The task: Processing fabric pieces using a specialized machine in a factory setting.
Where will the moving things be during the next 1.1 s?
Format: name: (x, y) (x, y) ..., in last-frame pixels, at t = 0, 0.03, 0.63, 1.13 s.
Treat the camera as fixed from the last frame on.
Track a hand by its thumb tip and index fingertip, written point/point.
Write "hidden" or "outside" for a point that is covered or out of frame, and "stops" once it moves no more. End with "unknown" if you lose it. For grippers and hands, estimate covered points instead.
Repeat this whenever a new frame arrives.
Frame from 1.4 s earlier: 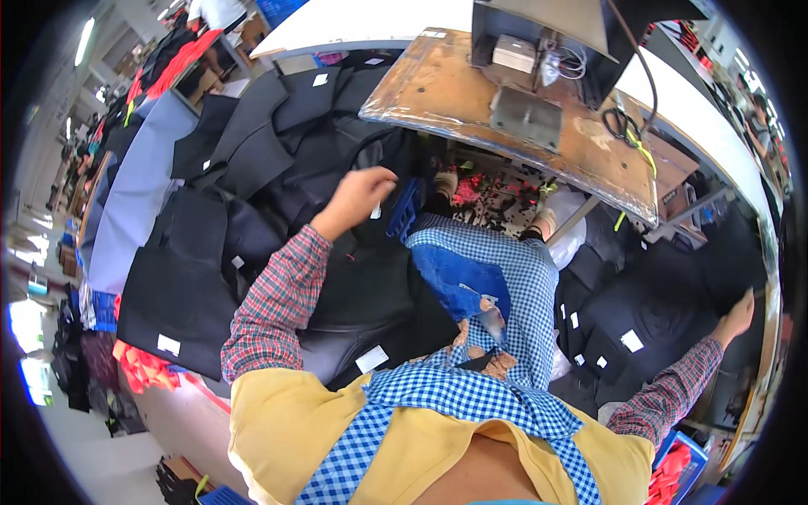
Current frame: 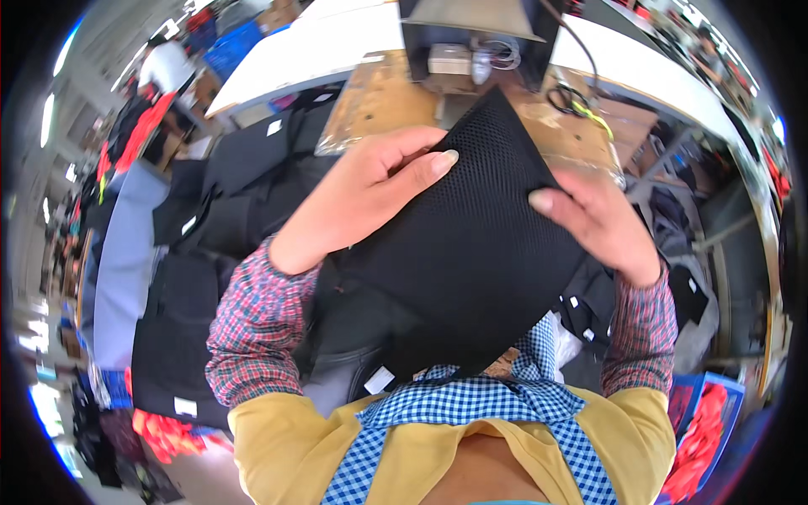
black mesh fabric piece: (467, 246) (482, 239) (538, 164) (529, 163)
left hand: (447, 170)/(452, 161) (464, 163)/(470, 159) (492, 119)/(495, 119) (482, 114)/(480, 107)
right hand: (533, 209)/(536, 197) (547, 191)/(552, 188) (543, 107)/(546, 107) (535, 101)/(538, 102)

